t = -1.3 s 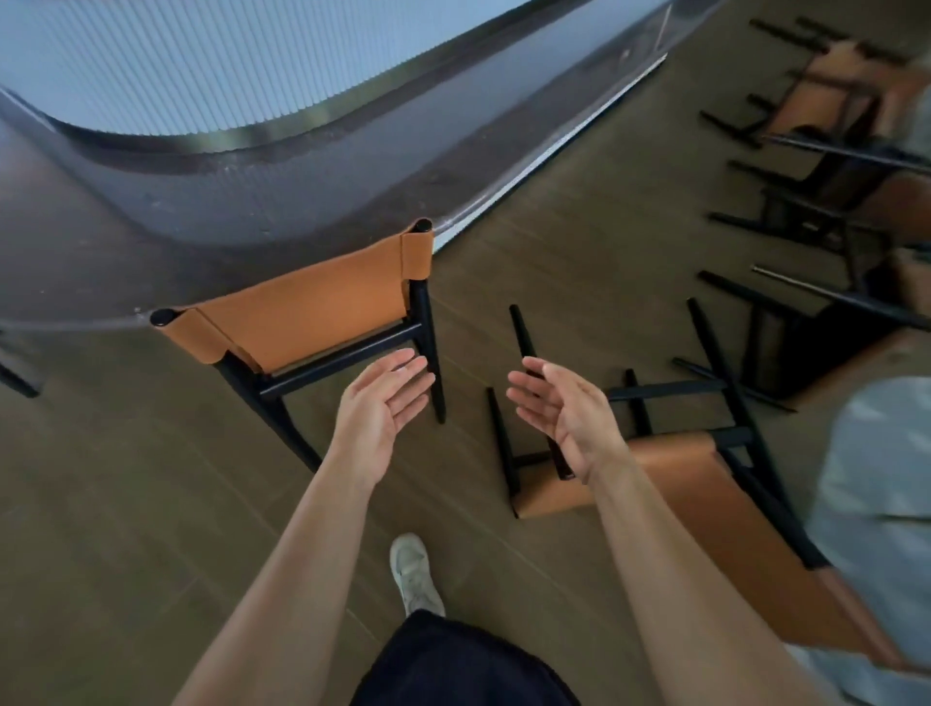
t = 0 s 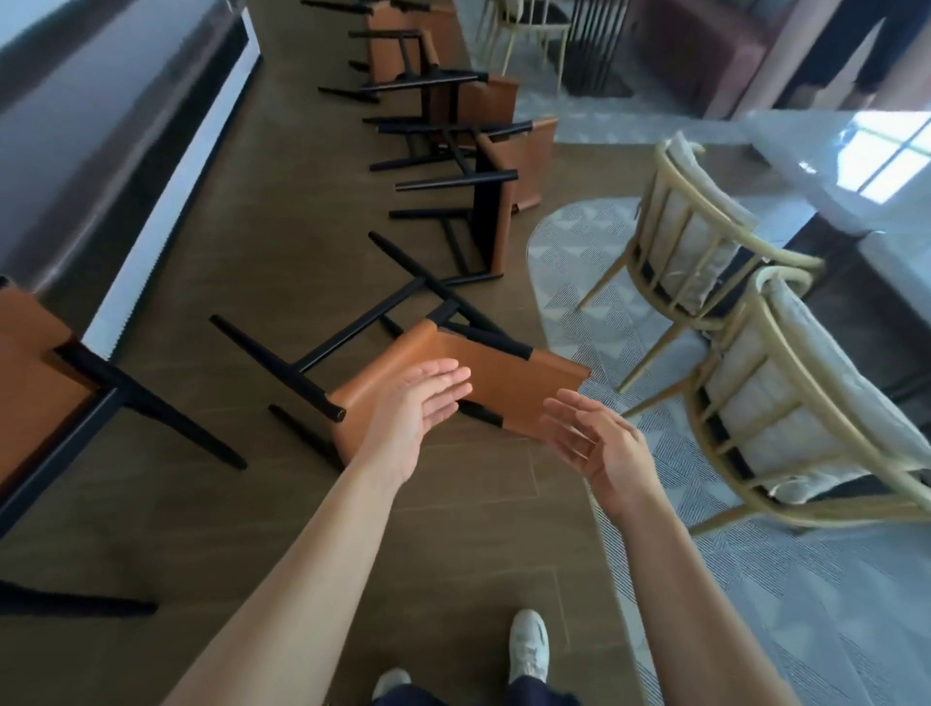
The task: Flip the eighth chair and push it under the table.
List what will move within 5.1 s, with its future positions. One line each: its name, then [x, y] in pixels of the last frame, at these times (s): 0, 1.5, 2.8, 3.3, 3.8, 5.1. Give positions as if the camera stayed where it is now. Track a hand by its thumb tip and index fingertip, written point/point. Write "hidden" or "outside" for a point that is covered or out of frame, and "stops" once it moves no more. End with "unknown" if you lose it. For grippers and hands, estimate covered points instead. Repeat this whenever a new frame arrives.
orange leather chair with black frame: [415, 364] [415, 364] [415, 364] [462, 374] [455, 379] [399, 306]
left hand: [448, 379]/[456, 364] [569, 333]/[572, 323] [547, 423]/[541, 419] [564, 426]/[545, 416] [556, 420]/[539, 413] [509, 328]/[490, 310]
right hand: [576, 417]/[556, 396] [622, 332]/[616, 323] [564, 412]/[557, 407] [556, 407]/[555, 416] [554, 401]/[563, 413] [497, 287]/[497, 296]

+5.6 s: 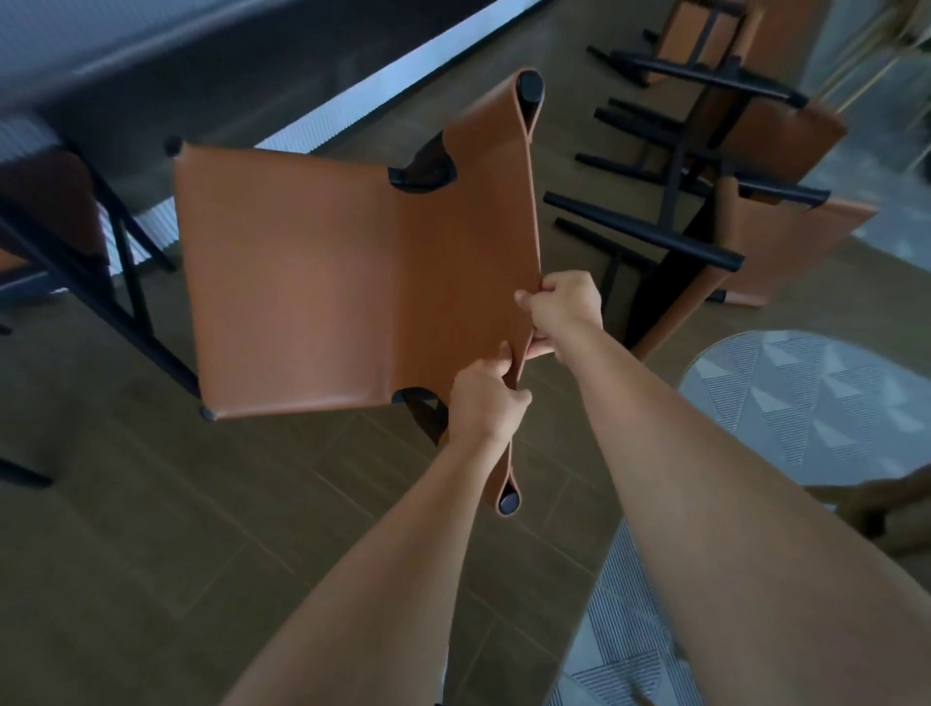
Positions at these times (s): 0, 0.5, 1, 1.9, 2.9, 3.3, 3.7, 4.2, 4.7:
orange leather chair with black frame: [378, 291] [378, 211] [391, 164] [394, 91] [397, 61] [392, 72] [361, 89] [352, 114] [365, 96]
left hand: [516, 387]/[510, 358] [514, 264]/[506, 236] [506, 181]/[502, 186] [483, 70]/[477, 73] [463, 48]/[463, 41] [440, 52]/[440, 48] [362, 85]/[373, 83] outside/[392, 11] [364, 61]/[370, 98]
right hand: [521, 297]/[517, 304] [507, 181]/[507, 180] [500, 114]/[497, 112] [475, 29]/[474, 22] [459, 15]/[454, 23] [451, 26]/[441, 33] [406, 58]/[394, 66] [408, 36]/[406, 56] [420, 40]/[415, 54]

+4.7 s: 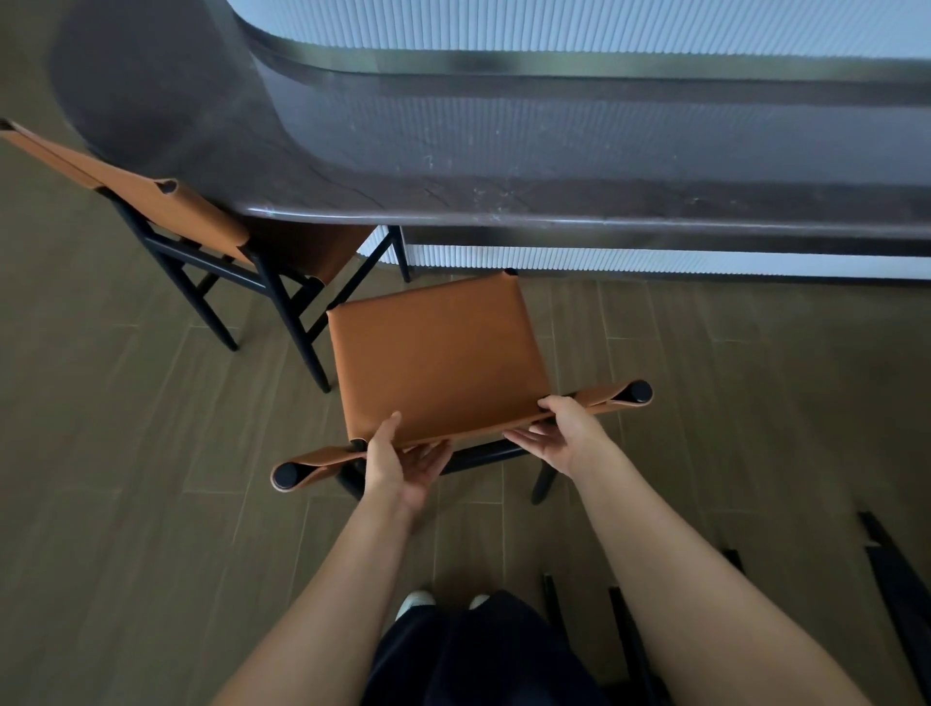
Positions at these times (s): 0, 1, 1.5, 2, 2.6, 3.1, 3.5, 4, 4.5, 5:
orange leather chair with black frame: [451, 396] [441, 352] [439, 346] [467, 318] [537, 290] [562, 279] [562, 274] [561, 288] [585, 276] [587, 281]
left hand: [411, 411]/[415, 424] [403, 349]/[397, 337] [403, 350]/[400, 330] [433, 315]/[433, 296] [515, 266]/[510, 247] [548, 226]/[543, 212] [550, 202]/[549, 203] [547, 243]/[551, 231] [586, 239]/[588, 231] [593, 242]/[598, 236]
right hand: [530, 407]/[534, 400] [520, 333]/[523, 325] [519, 336]/[522, 320] [556, 310]/[557, 299] [623, 270]/[627, 260] [643, 242]/[650, 233] [644, 210]/[651, 205] [647, 254]/[654, 244] [687, 245]/[696, 236] [688, 249]/[699, 240]

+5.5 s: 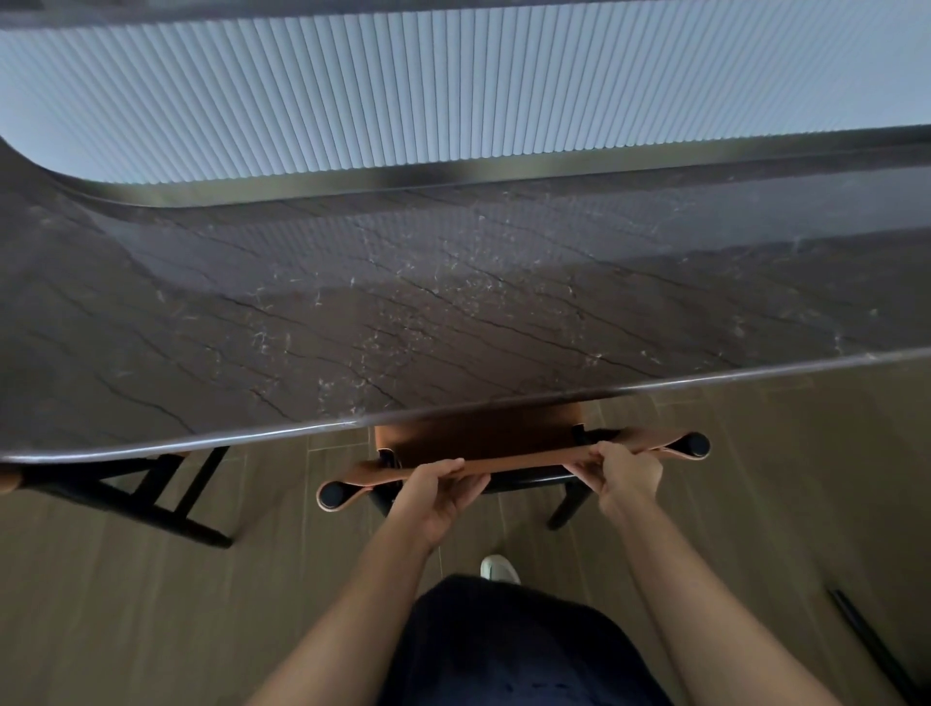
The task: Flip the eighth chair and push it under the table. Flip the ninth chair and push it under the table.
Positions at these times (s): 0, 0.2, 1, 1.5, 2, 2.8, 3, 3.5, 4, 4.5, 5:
orange leather chair with black frame: [492, 454] [495, 452] [506, 454] [493, 457] [562, 512] stops
left hand: [467, 468]/[469, 461] [466, 466]/[466, 458] [463, 466]/[464, 455] [463, 465]/[475, 464] [450, 538]/[478, 548] outside outside unknown
right hand: [593, 452]/[602, 449] [591, 452]/[599, 450] [589, 452]/[594, 446] [590, 450]/[586, 450] [585, 643]/[583, 620] outside unknown

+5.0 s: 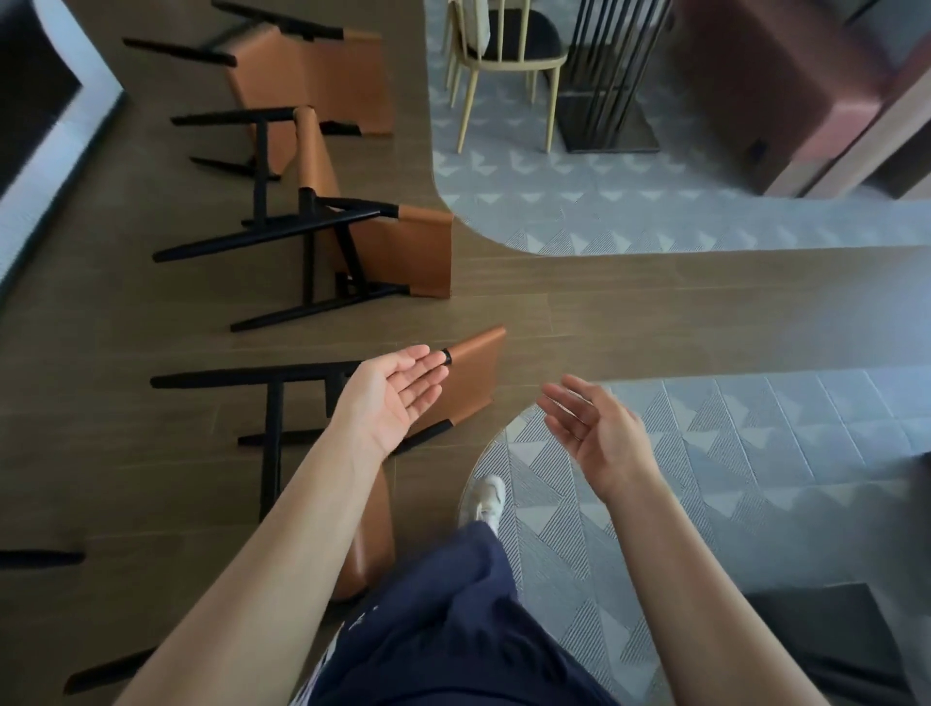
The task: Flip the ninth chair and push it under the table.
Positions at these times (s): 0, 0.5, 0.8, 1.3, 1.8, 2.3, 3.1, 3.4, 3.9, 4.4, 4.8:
orange leather chair with black frame: [356, 459] [356, 459] [356, 459] [356, 459] [356, 459] [356, 459] [356, 459] [356, 459] [370, 451] [372, 453] [380, 458]
left hand: [409, 366]/[429, 350] [428, 237]/[442, 225] [425, 212]/[437, 200] [485, 215]/[483, 199] [535, 270]/[527, 258] [561, 308]/[551, 303] [504, 370]/[499, 364] [496, 387]/[485, 381] [495, 396]/[486, 389] [496, 397]/[487, 393] [514, 403]/[492, 400]
right hand: [574, 386]/[559, 382] [547, 235]/[535, 237] [545, 201]/[533, 203] [547, 172]/[537, 175] [564, 216]/[554, 224] [579, 257]/[570, 265] [514, 346]/[511, 346] [500, 371]/[488, 368] [484, 379]/[491, 382] [484, 380]/[494, 381] [497, 393]/[509, 394]

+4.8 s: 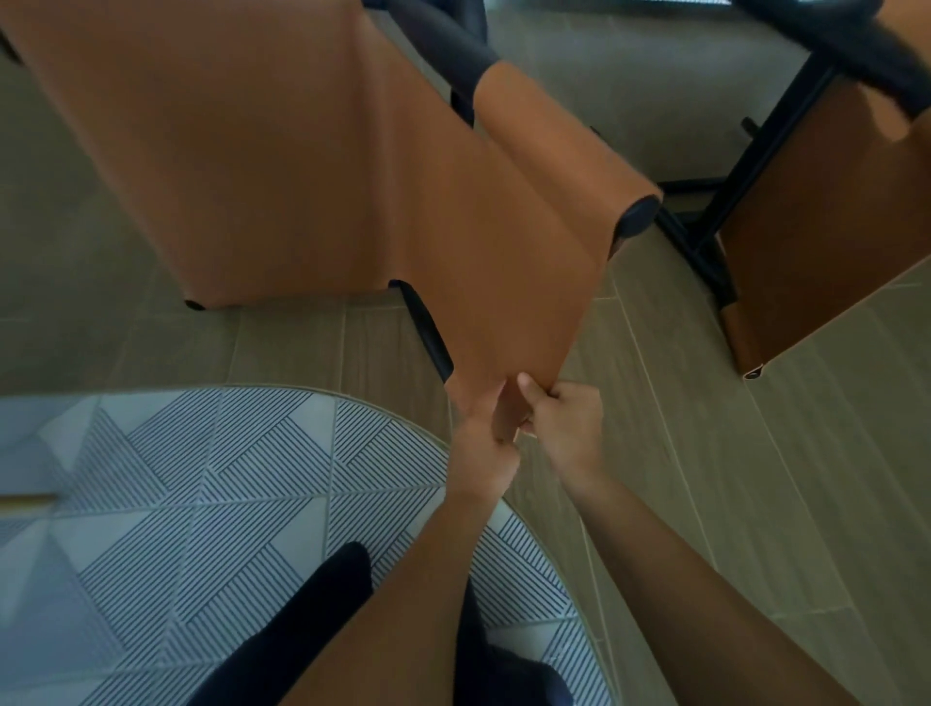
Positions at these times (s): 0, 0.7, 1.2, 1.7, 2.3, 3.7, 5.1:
orange leather chair with black frame: [371, 175] outside outside outside outside outside outside
left hand: [504, 432]/[503, 375] [323, 174]/[311, 112] outside outside outside outside outside
right hand: [517, 375]/[524, 415] outside outside outside outside outside outside

